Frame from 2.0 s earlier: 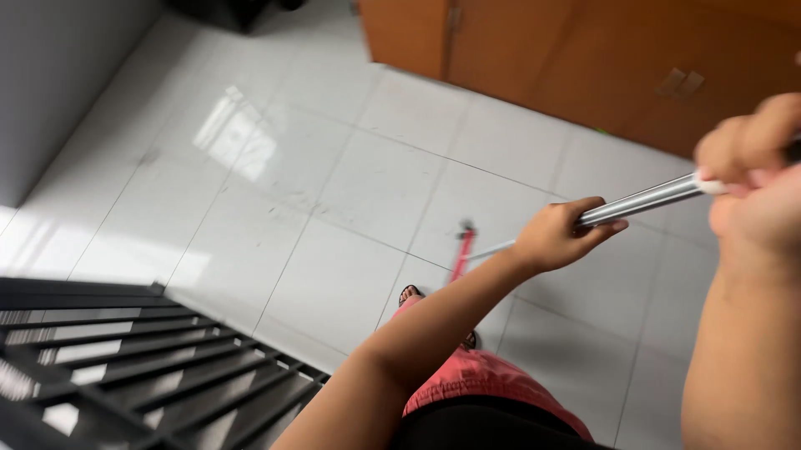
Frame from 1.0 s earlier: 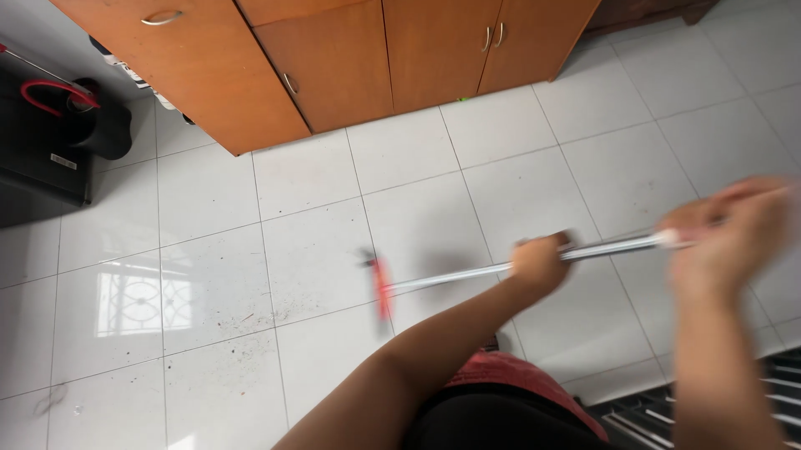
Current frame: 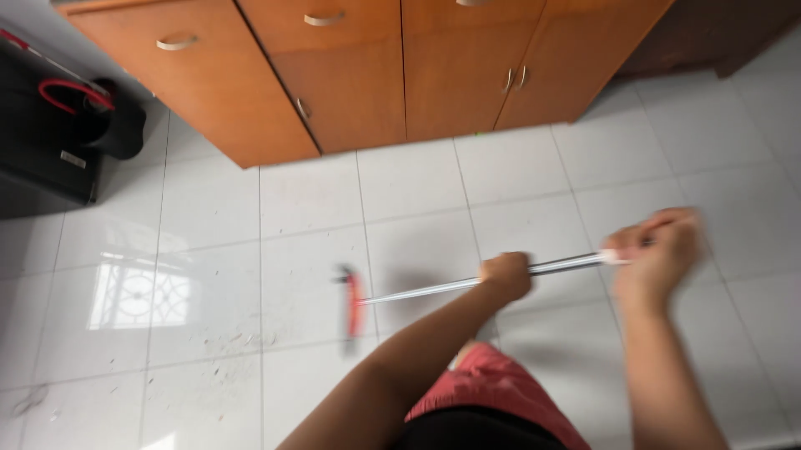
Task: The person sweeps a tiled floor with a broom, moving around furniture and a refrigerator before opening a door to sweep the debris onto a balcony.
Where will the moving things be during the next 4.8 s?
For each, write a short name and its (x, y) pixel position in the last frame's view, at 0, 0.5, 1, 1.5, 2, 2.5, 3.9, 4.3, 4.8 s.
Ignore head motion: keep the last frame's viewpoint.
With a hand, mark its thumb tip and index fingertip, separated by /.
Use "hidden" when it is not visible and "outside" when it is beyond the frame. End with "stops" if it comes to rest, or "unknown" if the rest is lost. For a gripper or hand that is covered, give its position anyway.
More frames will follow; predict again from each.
red and black broom with metal handle: (451, 286) (485, 240) (458, 214) (489, 161) (407, 153) (439, 107) (251, 138) (158, 118) (107, 156)
left hand: (520, 278)/(520, 279) (527, 256)/(526, 251) (525, 216)/(522, 213) (535, 180)/(540, 178) (464, 161)/(467, 160) (484, 124)/(491, 119) (306, 142)/(304, 140) (218, 95)/(215, 93) (177, 137)/(172, 128)
right hand: (660, 227)/(649, 233) (605, 210)/(597, 209) (646, 149)/(644, 145) (586, 99)/(577, 87) (540, 49)/(533, 51) (488, 23)/(482, 23) (296, 68)/(292, 77) outside (62, 47)/(62, 52)

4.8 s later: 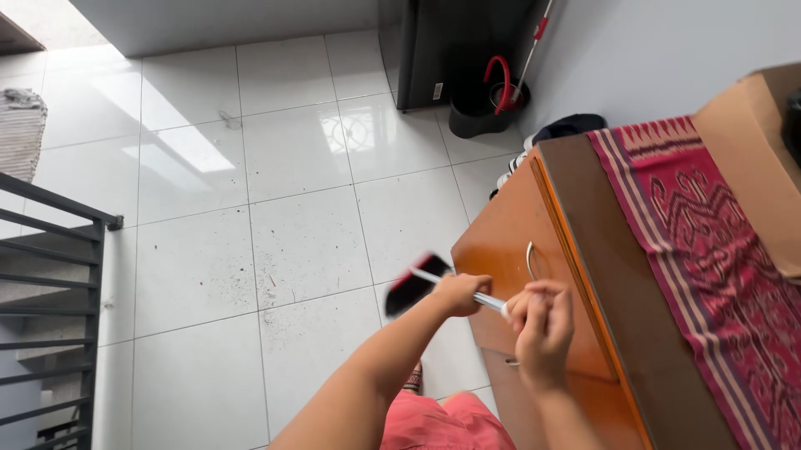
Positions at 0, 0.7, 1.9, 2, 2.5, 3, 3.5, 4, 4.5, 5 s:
red and black broom with metal handle: (429, 276) (385, 239) (221, 399) (196, 376) outside (287, 367) (251, 330) outside outside outside
left hand: (477, 301)/(487, 292) (446, 248)/(450, 234) (263, 327)/(265, 322) (246, 308)/(251, 304) (329, 352)/(326, 343) (309, 304)/(302, 297) (302, 283)/(306, 280) (197, 375)/(193, 372) (223, 394)/(226, 384) (201, 374)/(197, 367)
right hand: (539, 289)/(533, 286) (457, 191)/(450, 192) (194, 380)/(237, 372) (200, 354)/(237, 351) (253, 327)/(289, 326) (320, 173)/(350, 184) (253, 341)/(286, 341) (43, 309)/(102, 324) (156, 437)/(171, 443) (37, 340)/(75, 348)

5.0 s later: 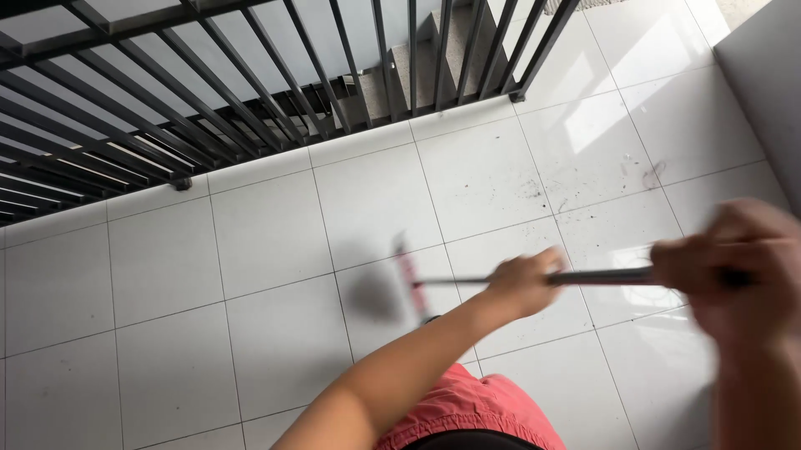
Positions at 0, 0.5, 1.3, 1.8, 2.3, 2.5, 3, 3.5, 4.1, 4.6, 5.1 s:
red and black broom with metal handle: (473, 280) (467, 226) (405, 207) (570, 62) (426, 92) (501, 63) (579, 16) (603, 9) (575, 6) outside outside
left hand: (551, 280)/(554, 271) (521, 251)/(522, 243) (458, 213)/(459, 213) (607, 93)/(603, 101) (472, 120)/(473, 118) (530, 117)/(535, 108) (625, 68)/(627, 70) (617, 67)/(622, 68) (616, 64)/(623, 67) outside/(696, 1) (674, 36)/(677, 39)
right hand: (712, 241)/(704, 275) (531, 242)/(519, 242) (522, 151)/(520, 168) (648, 47)/(636, 56) (547, 51)/(541, 68) (599, 52)/(591, 61) outside outside outside outside outside

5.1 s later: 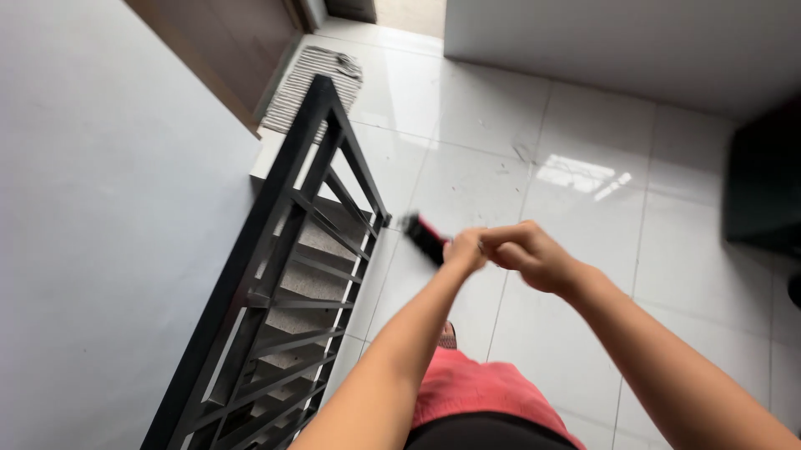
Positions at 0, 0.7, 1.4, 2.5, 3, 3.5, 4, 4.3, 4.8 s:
red and black broom with metal handle: (439, 244) outside (677, 427) outside outside outside outside outside outside
left hand: (492, 248)/(493, 241) outside outside outside outside outside outside outside outside
right hand: (511, 251)/(514, 260) outside outside outside outside outside outside outside outside

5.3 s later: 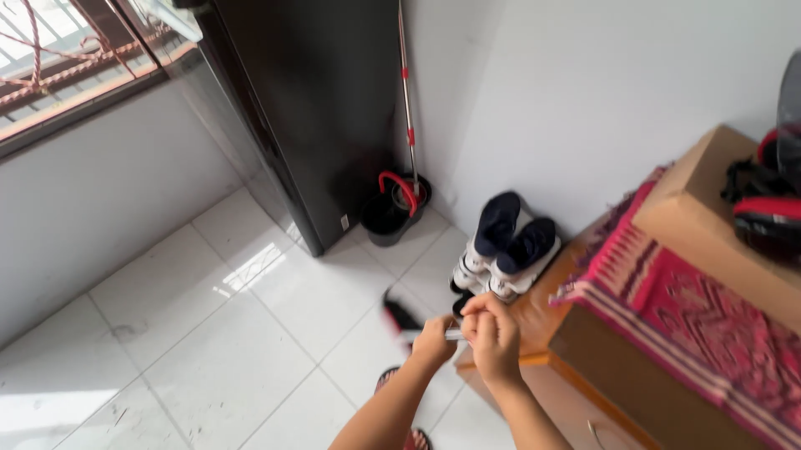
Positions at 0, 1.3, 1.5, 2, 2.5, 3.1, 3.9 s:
red and black broom with metal handle: (412, 335) (430, 206) (422, 214) (419, 201) (347, 246) (299, 254) (180, 298)
left hand: (457, 333)/(459, 320) (454, 248)/(461, 239) (470, 236)/(476, 227) (469, 222)/(474, 216) (403, 237)/(401, 228) (357, 239)/(357, 232) (260, 258)/(261, 260)
right hand: (478, 312)/(464, 317) (462, 217)/(455, 227) (510, 169)/(498, 184) (492, 173)/(483, 176) (465, 157)/(456, 163) (402, 174)/(395, 167) (272, 195)/(271, 206)

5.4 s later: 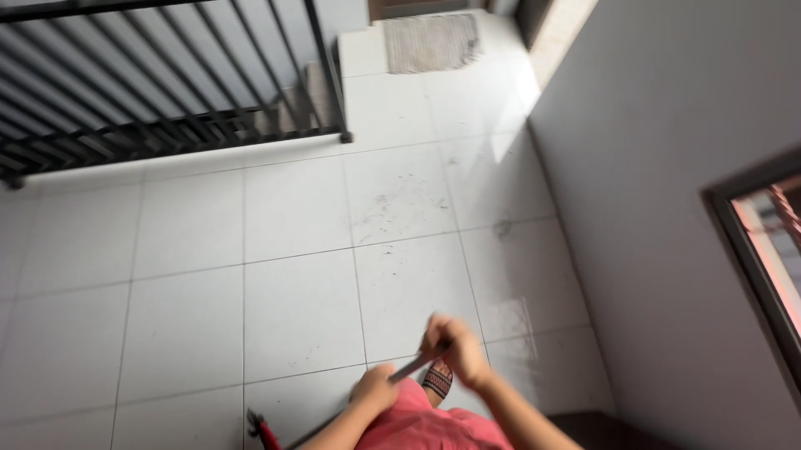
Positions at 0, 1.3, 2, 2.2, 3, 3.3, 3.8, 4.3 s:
red and black broom with metal handle: (403, 373) (290, 347) (303, 282) (286, 283) (370, 176) (325, 180) (333, 91) (309, 116)
left hand: (405, 377)/(401, 375) (359, 327)/(363, 328) (382, 275)/(385, 265) (352, 277)/(354, 278) (422, 190)/(426, 185) (377, 199)/(378, 197) (393, 120)/(400, 121) (357, 160)/(364, 152)
right hand: (448, 322)/(440, 342) (348, 317)/(351, 351) (422, 211)/(417, 245) (383, 224)/(382, 247) (480, 91)/(476, 124) (392, 142)/(388, 159) (399, 33)/(397, 47) (354, 90)/(345, 102)

